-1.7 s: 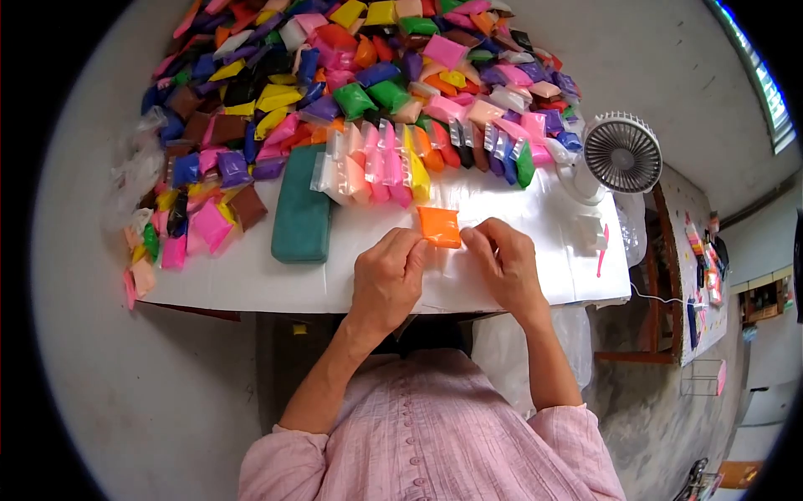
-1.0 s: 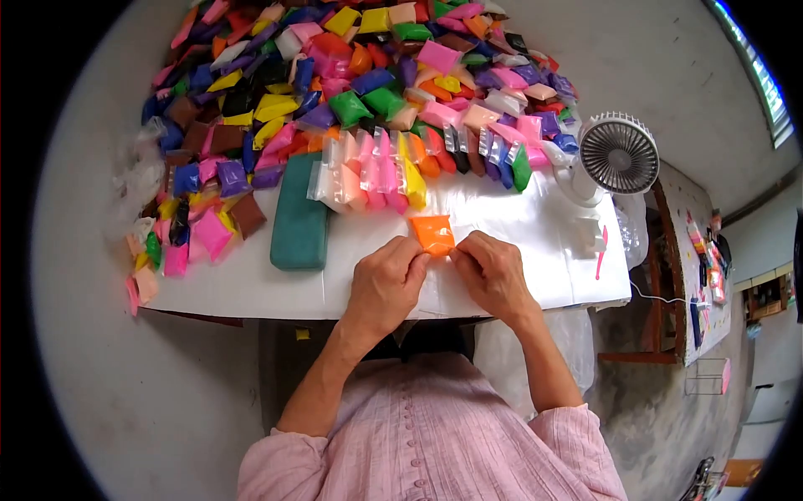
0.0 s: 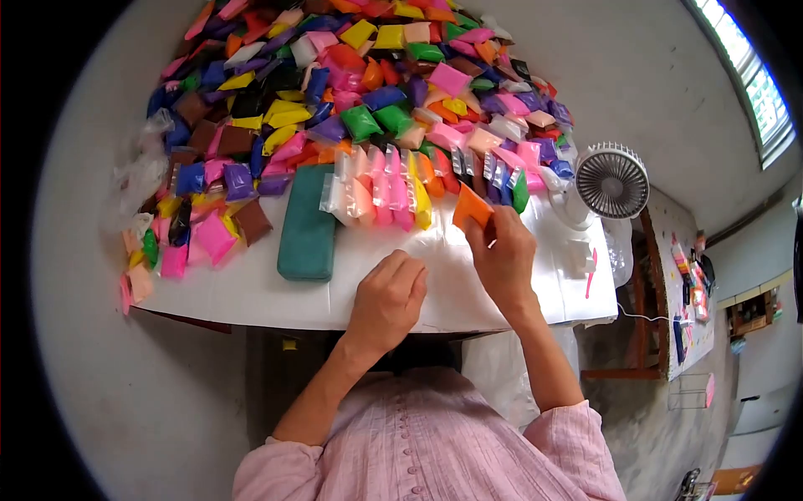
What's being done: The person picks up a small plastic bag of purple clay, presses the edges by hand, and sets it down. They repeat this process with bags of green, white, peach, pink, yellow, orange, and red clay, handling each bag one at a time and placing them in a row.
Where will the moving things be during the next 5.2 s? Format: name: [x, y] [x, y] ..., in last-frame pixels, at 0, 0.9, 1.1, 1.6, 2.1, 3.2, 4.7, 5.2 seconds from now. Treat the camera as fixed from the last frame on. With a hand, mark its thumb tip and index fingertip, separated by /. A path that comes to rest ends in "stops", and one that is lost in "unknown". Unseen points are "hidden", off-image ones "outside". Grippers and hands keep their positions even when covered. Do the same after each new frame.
orange clay bag: [472, 209] [432, 200] stops
red clay bag: [305, 154] [305, 154] [305, 154] [305, 154] [305, 151] [345, 155] [475, 263] [474, 251]
left hand: [422, 276]/[422, 271] [420, 277]/[419, 276] [409, 269]/[410, 265] [295, 162]/[296, 155] [290, 151]/[292, 140] [331, 166]/[341, 166] [473, 265]/[471, 268] [463, 250]/[467, 255]
right hand: [470, 222]/[482, 217] [444, 233]/[453, 214] [457, 252]/[464, 231] [458, 254]/[461, 242] [458, 255]/[462, 241] [456, 253]/[461, 239] [478, 241]/[484, 253] [479, 245]/[474, 255]

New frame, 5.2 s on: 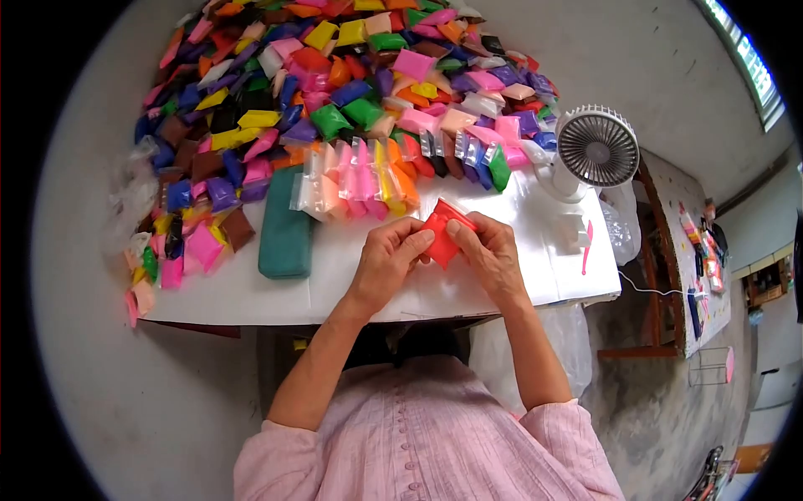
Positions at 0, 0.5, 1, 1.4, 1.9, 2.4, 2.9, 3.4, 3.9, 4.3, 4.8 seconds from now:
red clay bag: [445, 233] [450, 231] [459, 230] [447, 221] [446, 227] [444, 239] [452, 218] [428, 180] [418, 180] stops
left hand: [430, 233]/[438, 237] [428, 234]/[438, 237] [441, 247]/[435, 239] [431, 243]/[421, 245] [434, 248]/[424, 249] [434, 258]/[427, 260] [427, 254]/[425, 246] [417, 252]/[420, 244] [416, 252]/[416, 247] [417, 252]/[416, 247] [300, 202]/[304, 193]
right hand: [446, 226]/[446, 237] [435, 236]/[435, 253] [449, 212]/[449, 236] [454, 233]/[477, 243] [460, 249]/[474, 252] [462, 263]/[472, 267] [456, 218]/[464, 239] [433, 195]/[445, 194] [422, 205]/[431, 199] [426, 213]/[439, 200] [438, 242]/[445, 241]

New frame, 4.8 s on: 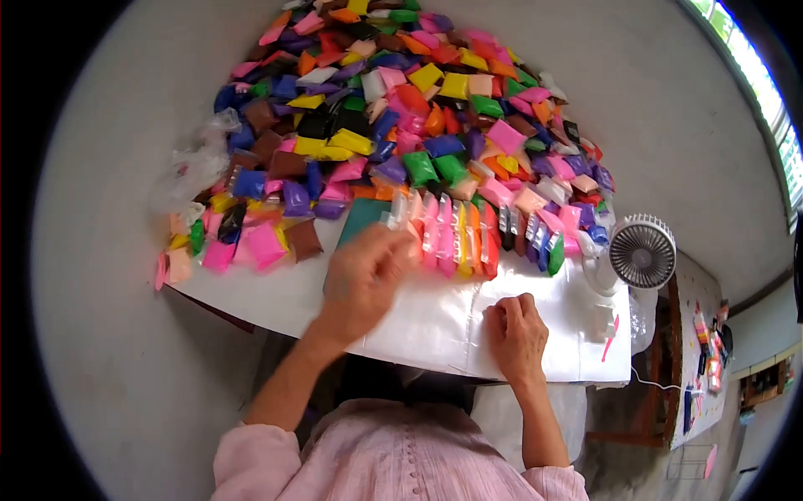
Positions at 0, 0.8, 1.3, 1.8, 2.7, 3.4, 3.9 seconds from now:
red clay bag: [412, 99] [412, 99] [415, 92] [510, 245] [503, 327] [503, 315] [501, 317]
left hand: [403, 249]/[408, 242] [419, 98]/[395, 105] [431, 91]/[402, 100] [507, 260]/[506, 236] [498, 340]/[499, 327] [502, 330]/[502, 320] [502, 329]/[501, 324]
right hand: [495, 311]/[502, 311] [496, 307]/[505, 308] [496, 307]/[505, 308] [531, 298]/[526, 296] [508, 321]/[514, 319] [516, 314]/[508, 320] [512, 310]/[506, 322]

